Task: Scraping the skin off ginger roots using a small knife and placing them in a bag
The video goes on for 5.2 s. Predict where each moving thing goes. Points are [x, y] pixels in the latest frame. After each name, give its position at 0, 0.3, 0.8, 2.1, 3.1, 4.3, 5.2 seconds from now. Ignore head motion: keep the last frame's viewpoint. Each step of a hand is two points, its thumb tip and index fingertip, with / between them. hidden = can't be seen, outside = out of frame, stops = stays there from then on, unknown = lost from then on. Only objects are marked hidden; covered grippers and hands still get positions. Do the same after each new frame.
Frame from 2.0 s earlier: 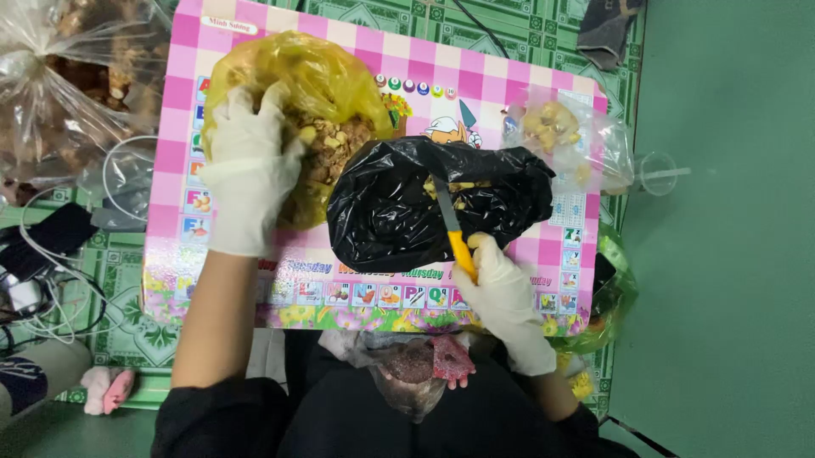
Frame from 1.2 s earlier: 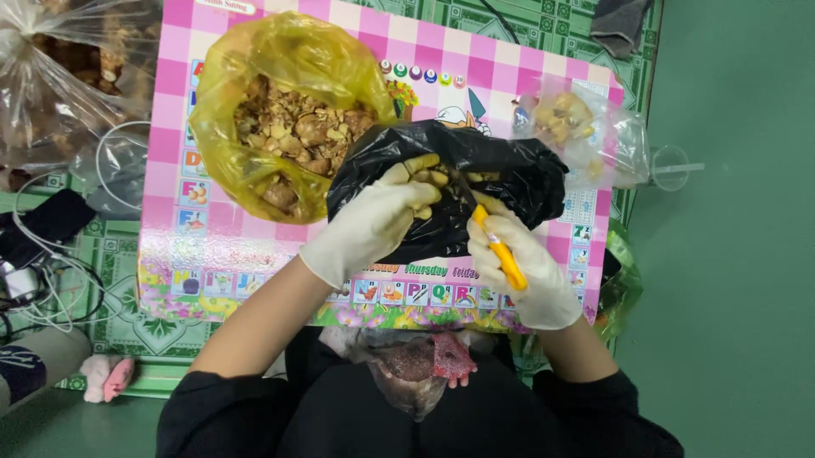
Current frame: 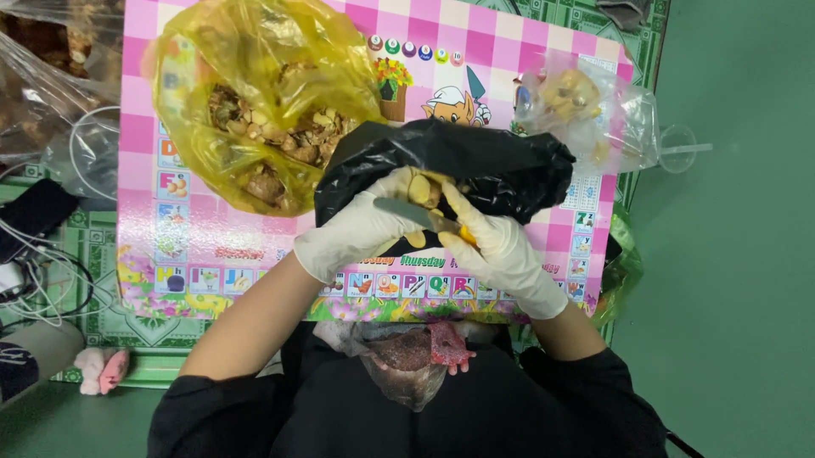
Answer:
small knife with yellow handle: [444, 225] [441, 217] [440, 217] [455, 210] [441, 224] [440, 218] [453, 200]
left hand: [448, 220]/[433, 194] [445, 220]/[434, 199] [436, 222]/[440, 192] [442, 217]/[436, 187] [446, 210]/[437, 185] [439, 205]/[429, 176] [433, 206]/[420, 181]
right hand: [449, 241]/[448, 190] [448, 235]/[443, 181] [448, 234]/[438, 189] [451, 205]/[441, 187] [453, 236]/[443, 186] [450, 236]/[438, 191] [452, 213]/[446, 181]

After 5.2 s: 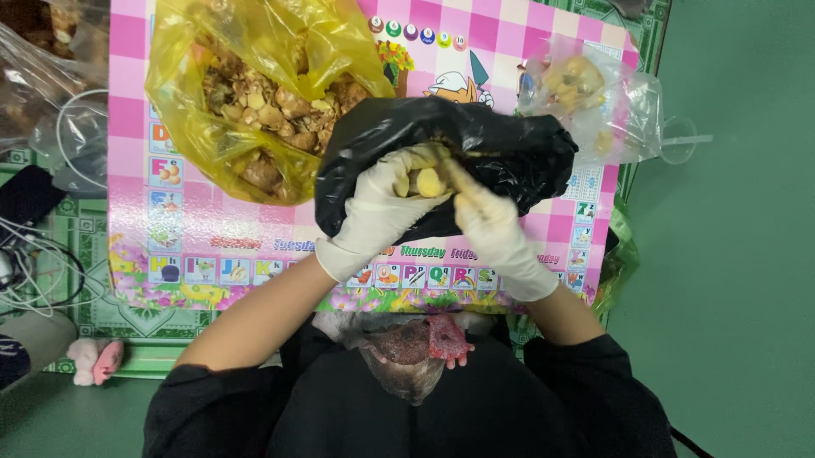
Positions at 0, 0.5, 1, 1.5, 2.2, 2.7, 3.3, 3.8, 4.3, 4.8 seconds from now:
small knife with yellow handle: [461, 191] [462, 185] [443, 210] [452, 210] [446, 206] [469, 197] [466, 188] [464, 182] [452, 209] [449, 205]
left hand: [440, 196]/[427, 170] [441, 199]/[441, 164] [446, 190]/[439, 154] [450, 202]/[442, 162] [438, 207]/[427, 164] [444, 195]/[436, 151] [446, 204]/[437, 160] [447, 203]/[438, 160] [438, 212]/[438, 179] [439, 211]/[444, 184]
right hand: [459, 204]/[454, 171] [459, 201]/[451, 171] [446, 227]/[442, 180] [454, 224]/[450, 178] [449, 215]/[446, 190] [469, 192]/[455, 165] [466, 188]/[455, 158] [465, 196]/[465, 160] [455, 225]/[455, 181] [452, 215]/[450, 181]

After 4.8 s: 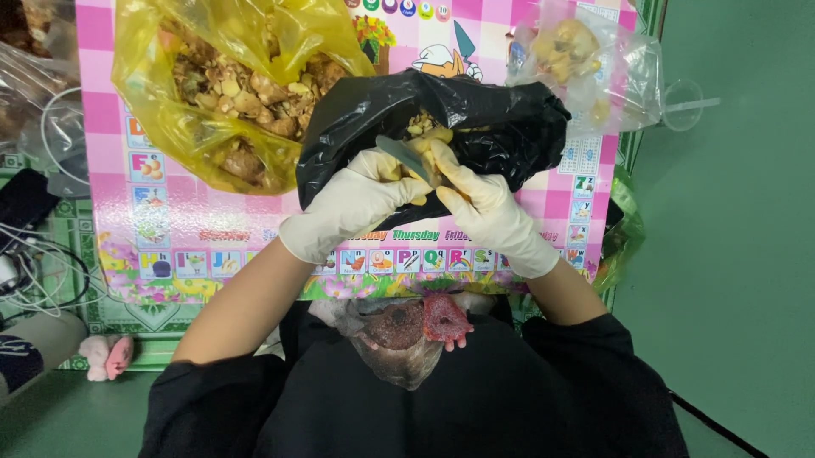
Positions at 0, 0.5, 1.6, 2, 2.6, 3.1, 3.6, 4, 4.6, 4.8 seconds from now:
small knife with yellow handle: [437, 183] [458, 179] [440, 186] [441, 185] [440, 185] [454, 172] [452, 180] [432, 187] [439, 186] [439, 192]
left hand: [427, 191]/[430, 162] [433, 177]/[434, 136] [436, 188]/[416, 148] [435, 196]/[417, 152] [430, 204]/[422, 163] [439, 189]/[435, 152] [432, 181]/[413, 137] [434, 190]/[420, 137] stops
right hand: [441, 194]/[436, 159] [461, 169]/[443, 198] [442, 199]/[434, 153] [444, 199]/[434, 156] [442, 197]/[433, 161] [452, 175]/[435, 150] [450, 193]/[433, 144] [439, 203]/[427, 156] [449, 199]/[436, 150] [451, 205]/[439, 155]

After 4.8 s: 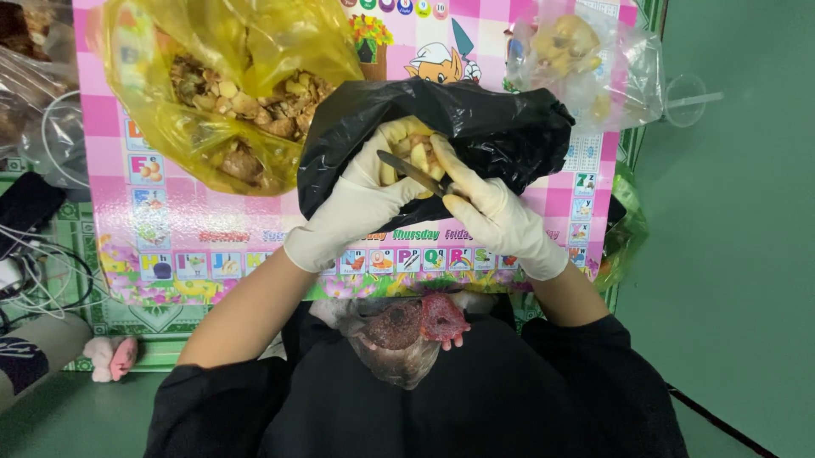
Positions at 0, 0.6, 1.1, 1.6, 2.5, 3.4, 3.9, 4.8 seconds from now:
small knife with yellow handle: [439, 191] [437, 190] [430, 179] [454, 166] [434, 179] [437, 169] [433, 165] [441, 170]
left hand: [435, 179]/[423, 131] [439, 181]/[425, 129] [436, 177]/[421, 124] [430, 173]/[422, 128] [430, 185]/[425, 131] [426, 180]/[423, 140] [444, 177]/[434, 157] [437, 186]/[438, 125]
right hand: [452, 205]/[439, 154] [447, 203]/[438, 161] [429, 189]/[426, 160] [454, 167]/[439, 139] [438, 193]/[430, 151] [440, 181]/[439, 147] [431, 175]/[432, 139] [452, 178]/[440, 120]

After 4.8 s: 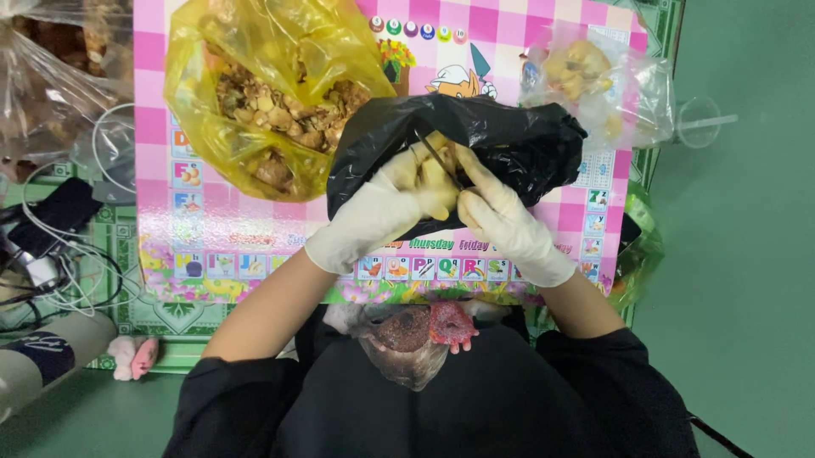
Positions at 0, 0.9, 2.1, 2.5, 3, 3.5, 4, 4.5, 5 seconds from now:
small knife with yellow handle: [457, 184] [456, 197] [443, 160] [450, 161] [456, 160] [455, 161] [450, 153] [452, 151] [465, 161]
piece of ginger root: [434, 178] [429, 182] [418, 136] [421, 134] [425, 128] [426, 128] [418, 132] [415, 131] [422, 128]
left hand: [452, 198]/[454, 144] [449, 198]/[446, 165] [437, 151]/[434, 117] [442, 159]/[442, 122] [443, 152]/[440, 112] [436, 144]/[437, 110] [426, 157]/[430, 139] [446, 146]/[440, 135] [445, 148]/[443, 129]
right hand: [466, 192]/[457, 139] [459, 190]/[451, 164] [453, 182]/[443, 132] [460, 181]/[444, 140] [463, 179]/[446, 131] [462, 178]/[446, 132] [456, 165]/[452, 132] [455, 163]/[448, 130] [466, 158]/[445, 145]

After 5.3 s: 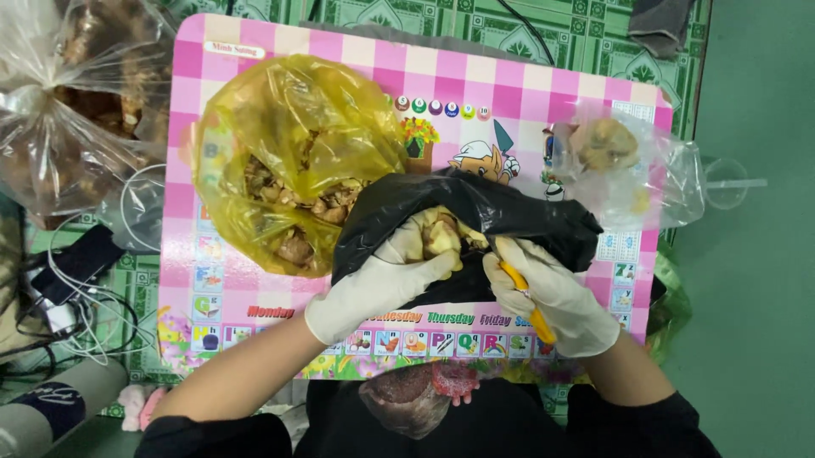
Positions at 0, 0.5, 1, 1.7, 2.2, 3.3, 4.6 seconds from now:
small knife with yellow handle: [504, 266] [523, 258] [532, 270] [513, 263] [517, 262] [486, 270] [481, 263]
piece of ginger root: [439, 238] [440, 246] [438, 235] [446, 245] [448, 240] [452, 249] [448, 252]
left hand: [458, 259]/[461, 233] [463, 254]/[460, 222] [457, 260]/[454, 209] [473, 272]/[474, 237] [464, 262]/[464, 230] [470, 270]/[472, 239] [461, 277]/[449, 233]
right hand: [506, 233]/[512, 281] [519, 240]/[507, 247] [507, 245]/[497, 250] [544, 219]/[472, 249] [551, 220]/[476, 243] [489, 288]/[482, 226] [473, 279]/[471, 241]

